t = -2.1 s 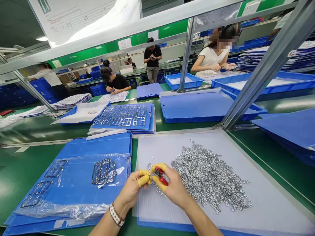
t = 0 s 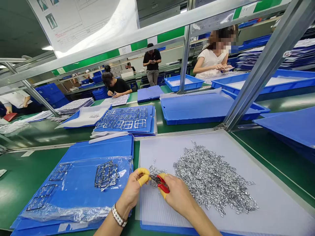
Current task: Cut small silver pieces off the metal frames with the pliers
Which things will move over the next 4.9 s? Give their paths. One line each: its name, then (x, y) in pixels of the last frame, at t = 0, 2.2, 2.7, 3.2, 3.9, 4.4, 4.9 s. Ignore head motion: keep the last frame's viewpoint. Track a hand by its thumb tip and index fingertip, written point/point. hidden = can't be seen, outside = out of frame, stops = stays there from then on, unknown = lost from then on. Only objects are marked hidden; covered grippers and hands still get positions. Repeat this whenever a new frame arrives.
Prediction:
red-handled cutting pliers: (160, 183) hidden (183, 202) (182, 191) (168, 182) (156, 175) (153, 176)
silver metal grid frame: (60, 172) (60, 172) (63, 172) (92, 173) (146, 173) stops
left hand: (150, 176)/(149, 175) (107, 166)/(114, 160) (75, 161)/(63, 161) unknown

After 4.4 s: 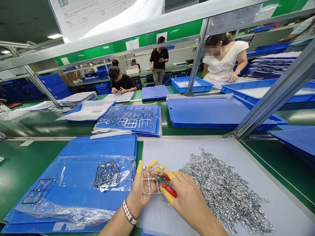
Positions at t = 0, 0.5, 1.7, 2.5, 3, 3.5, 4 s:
left hand: (143, 160)/(158, 160) (146, 164)/(157, 162) (145, 165)/(158, 164) (145, 167)/(158, 165) (146, 167)/(158, 166) (141, 163)/(154, 162) (140, 164)/(152, 161)
right hand: (166, 185)/(163, 175) (162, 185)/(158, 174) (167, 185)/(166, 177) (168, 183)/(169, 181) (169, 182)/(170, 181) (167, 190)/(168, 185) (168, 190)/(168, 186)

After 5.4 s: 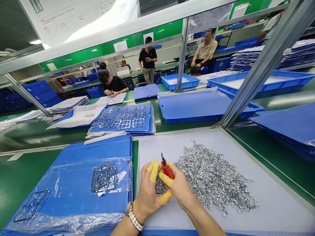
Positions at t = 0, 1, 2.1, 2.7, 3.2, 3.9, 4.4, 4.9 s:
red-handled cutting pliers: (166, 169) (159, 180) (160, 180) (162, 175) (163, 175) (167, 178) (161, 181) (158, 187)
silver metal grid frame: (159, 184) (149, 177) (149, 177) (151, 179) (151, 179) (151, 180) (148, 176) (148, 176)
left hand: (169, 191)/(158, 163) (142, 163)/(150, 156) (142, 164)/(152, 160) (142, 164)/(154, 161) (142, 165)/(154, 162) (139, 162)/(153, 161) (137, 163)/(150, 160) (136, 162)/(148, 160)
right hand: (158, 171)/(159, 166) (158, 181)/(158, 173) (160, 180)/(160, 173) (161, 176)/(164, 172) (162, 176)/(164, 174) (166, 179)/(167, 174) (161, 182)/(164, 180) (157, 188)/(159, 180)

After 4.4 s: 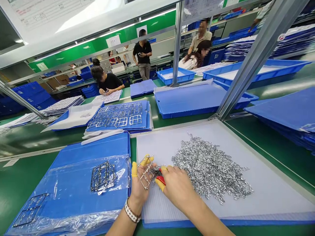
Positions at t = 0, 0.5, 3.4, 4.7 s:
red-handled cutting pliers: (159, 176) (157, 182) (164, 182) (155, 177)
silver metal grid frame: (31, 210) (31, 210) (121, 185) (146, 174)
left hand: (135, 161)/(148, 157) (134, 160)/(147, 156) (108, 159)/(126, 149) (139, 160)/(149, 155)
right hand: (160, 177)/(163, 174) (156, 183)/(158, 175) (163, 184)/(158, 169) (154, 178)/(154, 171)

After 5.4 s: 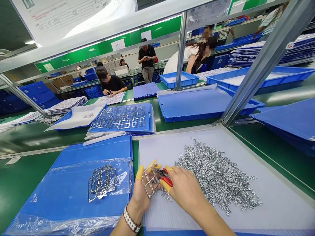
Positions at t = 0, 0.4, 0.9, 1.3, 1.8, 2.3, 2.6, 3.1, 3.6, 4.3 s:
red-handled cutting pliers: (165, 178) (165, 178) (164, 177) (168, 183) (163, 182) (160, 189) (159, 189) (162, 188) (168, 182) (160, 183)
silver metal grid frame: (152, 181) (152, 179) (152, 179) (150, 179) (149, 178) (148, 177) (148, 178) (148, 176) (149, 178) (150, 181)
left hand: (144, 165)/(156, 164) (144, 166)/(156, 164) (145, 166)/(155, 164) (140, 163)/(154, 162) (139, 164)/(153, 162) (136, 164)/(149, 160) stops
right hand: (166, 178)/(167, 174) (164, 178)/(166, 177) (163, 178)/(166, 175) (168, 182)/(169, 177) (165, 183)/(167, 181) (161, 190)/(161, 183) (160, 190)/(160, 184) (163, 189)/(162, 182) (164, 180)/(160, 174) (158, 185)/(159, 177)

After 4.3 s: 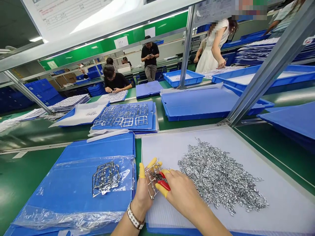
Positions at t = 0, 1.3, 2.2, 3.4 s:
red-handled cutting pliers: (163, 181) (169, 179) (171, 186) (163, 190)
right hand: (161, 183)/(162, 176) (167, 180)/(169, 176) (171, 185)/(173, 182) (164, 192)/(165, 185)

